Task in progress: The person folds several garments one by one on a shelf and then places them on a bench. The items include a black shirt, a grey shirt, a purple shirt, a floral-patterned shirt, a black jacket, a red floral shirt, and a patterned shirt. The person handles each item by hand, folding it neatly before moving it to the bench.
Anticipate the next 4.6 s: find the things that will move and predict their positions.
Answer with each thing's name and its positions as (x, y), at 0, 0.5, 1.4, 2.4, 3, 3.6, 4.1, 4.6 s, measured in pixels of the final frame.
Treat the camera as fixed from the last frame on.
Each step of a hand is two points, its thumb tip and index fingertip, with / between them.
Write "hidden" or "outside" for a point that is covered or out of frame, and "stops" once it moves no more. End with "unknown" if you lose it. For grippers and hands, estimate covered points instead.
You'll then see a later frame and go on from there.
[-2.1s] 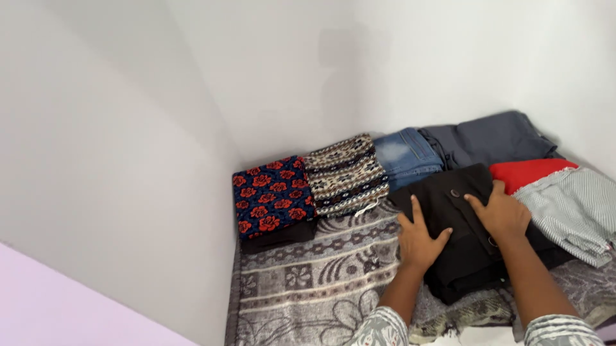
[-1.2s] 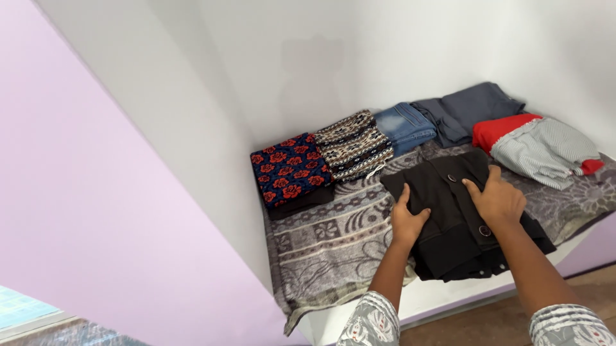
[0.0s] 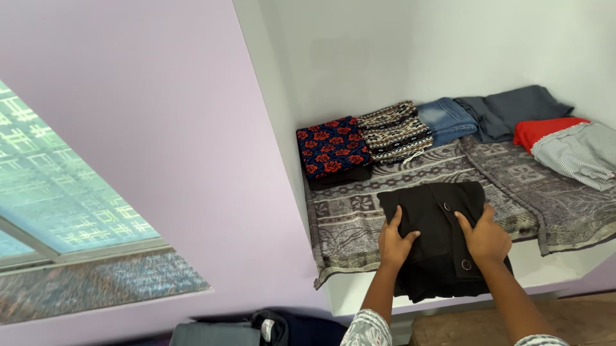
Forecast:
folded black buttoned jacket: (441, 240) (446, 251) (374, 307) outside outside outside stops
left hand: (420, 236)/(398, 207) (421, 253)/(402, 224) (351, 331)/(326, 308) outside outside outside outside outside
right hand: (457, 216)/(490, 208) (461, 227)/(489, 215) (381, 278)/(400, 262) (235, 327)/(245, 304) (209, 335)/(214, 312) outside/(189, 342) outside/(206, 338) outside/(220, 335)

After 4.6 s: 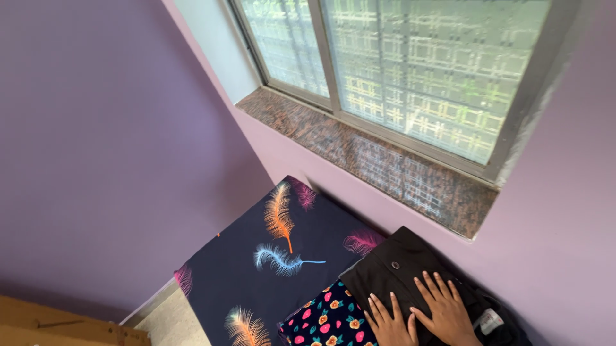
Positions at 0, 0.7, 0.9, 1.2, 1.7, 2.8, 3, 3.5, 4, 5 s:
left hand: (413, 310)/(388, 290) (434, 296)/(413, 271) (465, 303)/(438, 273) (528, 321)/(503, 284) outside outside outside outside outside outside
right hand: (412, 310)/(417, 278) (448, 292)/(454, 265) (472, 296)/(477, 268) (541, 322)/(547, 289) outside outside outside outside outside outside

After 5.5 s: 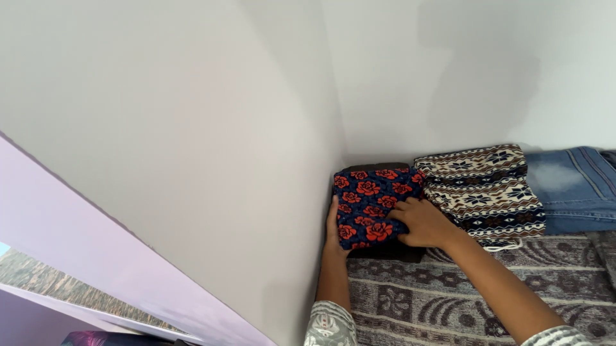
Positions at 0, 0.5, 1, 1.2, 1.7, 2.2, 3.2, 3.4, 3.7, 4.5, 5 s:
folded navy garment with red roses: (377, 206) (380, 213) (389, 221) (390, 228) (387, 275) (378, 322) outside outside outside outside outside
left hand: (335, 196)/(354, 196) (355, 223)/(341, 201) (353, 217)/(346, 203) (353, 227)/(346, 209) (337, 258)/(338, 235) (324, 288)/(324, 267) (304, 329)/(297, 292) outside/(296, 311) outside/(306, 342) outside outside
right hand: (401, 239)/(393, 217) (392, 204)/(424, 174) (392, 199)/(406, 188) (396, 196)/(419, 183) (394, 244)/(422, 211) (389, 286)/(428, 257) (399, 323)/(427, 292) (401, 333)/(427, 300) outside/(414, 323) outside outside

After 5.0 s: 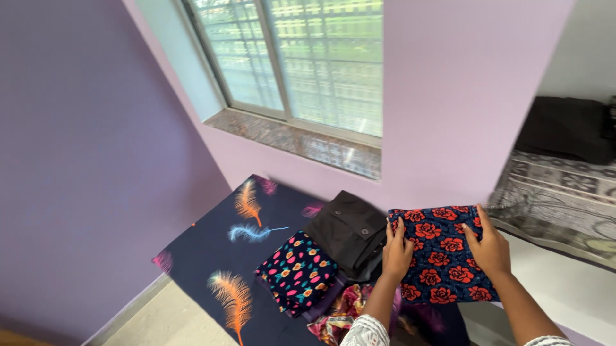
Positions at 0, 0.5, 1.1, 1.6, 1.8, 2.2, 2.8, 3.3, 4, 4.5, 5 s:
folded navy garment with red roses: (443, 254) (387, 247) (355, 224) (352, 224) (350, 222) stops
left hand: (408, 241)/(398, 217) (357, 243)/(343, 223) (333, 226)/(317, 212) (330, 226)/(316, 216) (331, 225)/(315, 214) (345, 215)/(329, 204) (345, 217)/(331, 207) (350, 222)/(333, 214) (348, 216)/(333, 204) (359, 204)/(348, 189) (391, 198)/(383, 178)
right hand: (463, 227)/(479, 205) (398, 219)/(407, 198) (361, 201)/(363, 183) (354, 202)/(355, 185) (352, 201)/(350, 183) (348, 202)/(335, 191) (345, 215)/(336, 200) (350, 221)/(344, 204) (353, 214)/(349, 197) (364, 198)/(362, 183) (397, 192)/(398, 174)

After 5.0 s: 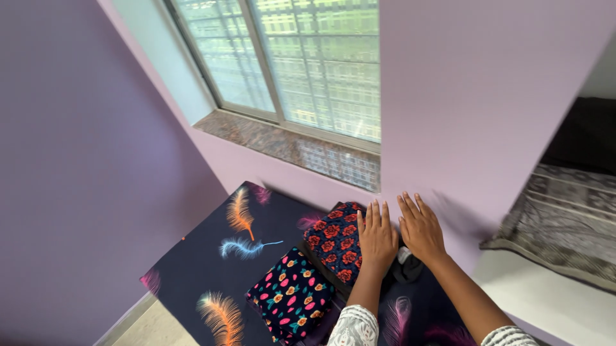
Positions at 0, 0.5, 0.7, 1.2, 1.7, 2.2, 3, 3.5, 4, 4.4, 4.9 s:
left hand: (393, 226)/(383, 202) (460, 225)/(458, 199) (501, 231)/(501, 205) (580, 234)/(582, 209) (603, 230)/(604, 207) (604, 209)/(610, 188) (581, 162)/(575, 163) (603, 148)/(610, 122) outside outside outside
right hand: (400, 219)/(400, 198) (466, 221)/(469, 199) (505, 227)/(510, 204) (585, 231)/(590, 208) (606, 229)/(610, 208) (607, 213)/(615, 192) (588, 164)/(598, 147) (610, 144)/outside outside outside outside

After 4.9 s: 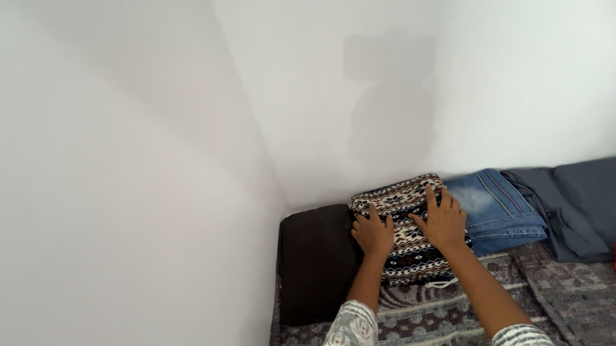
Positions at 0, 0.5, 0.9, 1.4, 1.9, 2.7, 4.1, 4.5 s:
folded cream and brown patterned garment: (411, 227) (417, 230) (417, 231) (419, 231) (421, 229) (420, 238) (412, 227) (415, 226)
left hand: (389, 218)/(371, 206) (397, 220)/(403, 193) (395, 217)/(380, 206) (399, 217)/(396, 197) (402, 213)/(386, 188) (389, 236)/(388, 206) (386, 211)/(368, 189) (386, 207)/(368, 210)
right hand: (411, 216)/(430, 186) (415, 207)/(444, 179) (410, 204)/(441, 201) (416, 201)/(440, 204) (418, 199)/(452, 181) (422, 200)/(428, 178) (423, 207)/(440, 190) (427, 205)/(442, 188)

